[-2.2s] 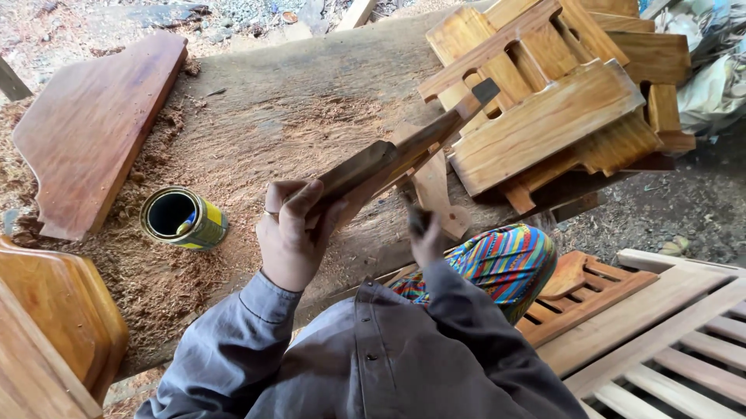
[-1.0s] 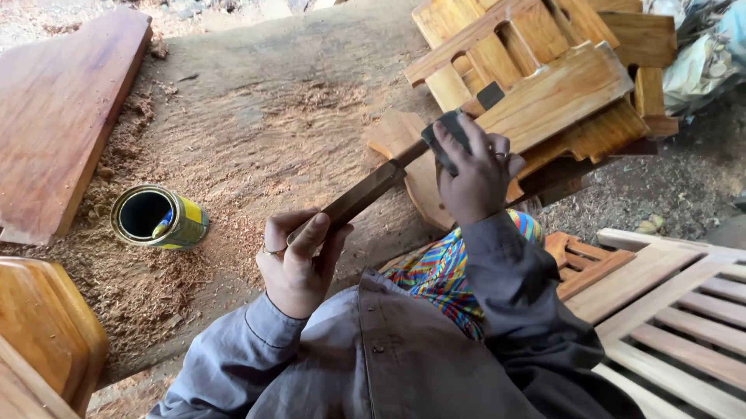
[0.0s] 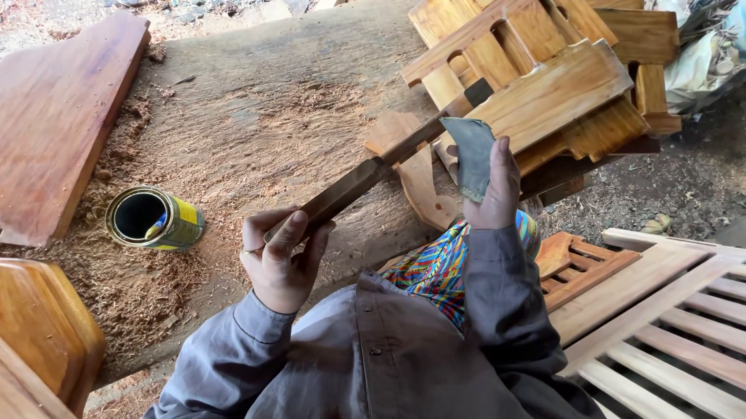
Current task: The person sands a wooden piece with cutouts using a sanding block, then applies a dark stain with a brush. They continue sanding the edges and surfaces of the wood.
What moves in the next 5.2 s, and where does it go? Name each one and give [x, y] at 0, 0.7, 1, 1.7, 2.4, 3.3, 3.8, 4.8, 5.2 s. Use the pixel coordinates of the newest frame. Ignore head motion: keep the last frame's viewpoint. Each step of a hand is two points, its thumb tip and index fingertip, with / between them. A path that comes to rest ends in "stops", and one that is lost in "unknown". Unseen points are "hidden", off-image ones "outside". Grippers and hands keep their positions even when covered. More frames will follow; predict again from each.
wooden panel with cutouts: [375, 168] [374, 185] [377, 181] [382, 179] [377, 182] [382, 182] [385, 175] [376, 178] [368, 176]
gray-green sanding block: [471, 155] [419, 178] [421, 175] [414, 174] [423, 167] [419, 163] [424, 153] [480, 113] [476, 103]
left hand: [324, 227]/[299, 210] [343, 256]/[319, 254] [339, 252]/[316, 254] [340, 253]/[318, 255] [345, 259]/[329, 257] [341, 253]/[330, 243] [337, 250]/[321, 238] [338, 242]/[324, 231] [333, 241]/[322, 228]
right hand: [499, 139]/[474, 132] [408, 193]/[407, 170] [407, 192]/[408, 168] [407, 197]/[408, 171] [418, 192]/[415, 167] [413, 183]/[413, 160] [414, 180]/[415, 159] [457, 116]/[501, 93] [452, 103]/[499, 93]

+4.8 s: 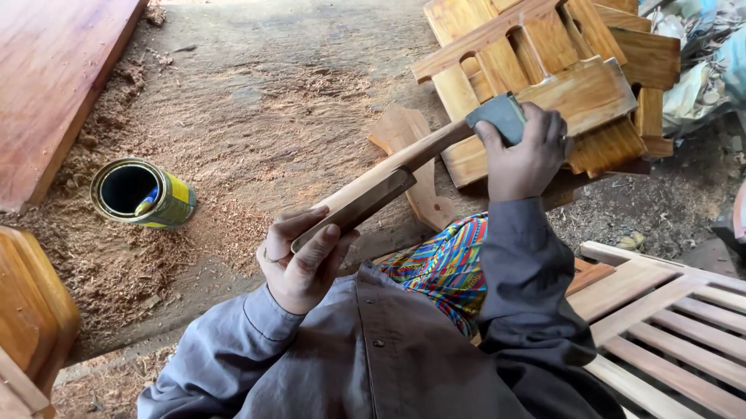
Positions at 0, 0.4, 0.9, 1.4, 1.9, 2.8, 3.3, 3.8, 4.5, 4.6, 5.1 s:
wooden panel with cutouts: [394, 175] [389, 172] [392, 172] [393, 173] [390, 154] [363, 154] [376, 167] [374, 158] [307, 135] [302, 145] [271, 193]
gray-green sanding block: [499, 118] [495, 107] [493, 89] [501, 104] [550, 92] [486, 121] [444, 150] [434, 133] [468, 193] [446, 211] [387, 209]
left hand: [348, 237]/[337, 225] [342, 235]/[335, 221] [353, 234]/[333, 226] [346, 242]/[341, 229] [334, 210]/[322, 195] [309, 167]/[240, 129] [290, 200]/[250, 199] [285, 180]/[255, 174] [172, 45]/[179, 77] [150, 59]/[157, 86] [152, 202]/[112, 194]
right hand: [475, 119]/[522, 100] [471, 104]/[520, 99] [474, 95]/[514, 84] [474, 106]/[524, 97] [506, 84]/[567, 79] [481, 114]/[502, 111] [447, 136]/[447, 128] [440, 131]/[433, 133] [465, 205]/[474, 198] [450, 222]/[450, 209] [391, 225]/[378, 218]

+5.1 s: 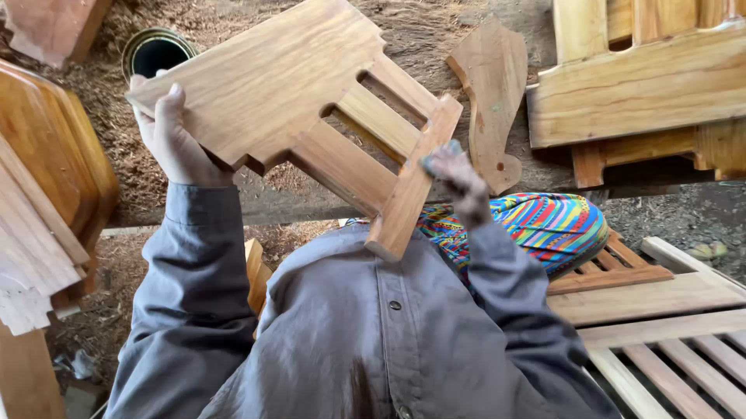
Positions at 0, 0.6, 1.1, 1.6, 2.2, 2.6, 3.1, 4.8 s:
wooden panel with cutouts: [315, 111] [306, 132] [320, 155] [368, 123] [388, 113] [376, 111] [386, 111] [399, 115]
gray-green sanding block: [443, 161] [453, 157] [470, 179] [498, 127] [501, 60] [336, 164] [351, 156] [355, 129]
left hand: [177, 93]/[140, 71] [179, 138]/[155, 126] [221, 202]/[200, 188] [300, 220]/[285, 205] [338, 219]/[322, 216] [334, 207]/[319, 184] [352, 184]/[338, 142] [376, 154]/[384, 142]
right hand: [442, 181]/[429, 169] [451, 165]/[447, 156] [469, 173]/[460, 170] [493, 121]/[504, 117] [501, 74]/[509, 63] [360, 173]/[342, 158] [477, 189]/[500, 173] [486, 184]/[494, 178]

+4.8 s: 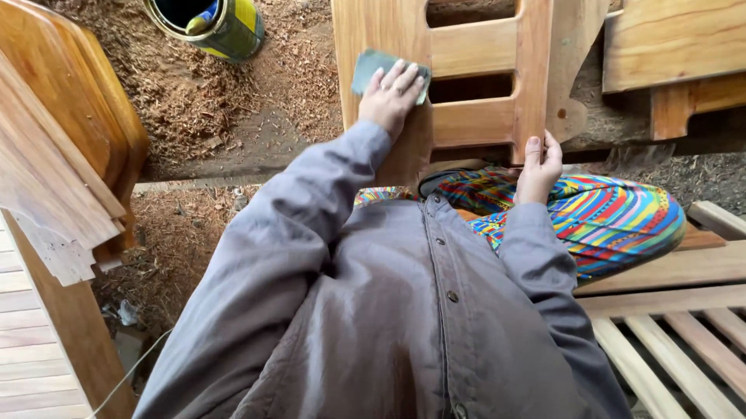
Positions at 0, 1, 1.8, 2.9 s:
gray-green sanding block: [389, 76] [341, 131] [334, 50] [377, 131]
left hand: [412, 105]/[422, 91] [359, 143]/[371, 124] [358, 69]/[367, 45] [393, 147]/[411, 135]
right hand: [538, 138]/[546, 131] [535, 135]/[545, 128] [536, 139]/[545, 130] [528, 113]/[552, 100]

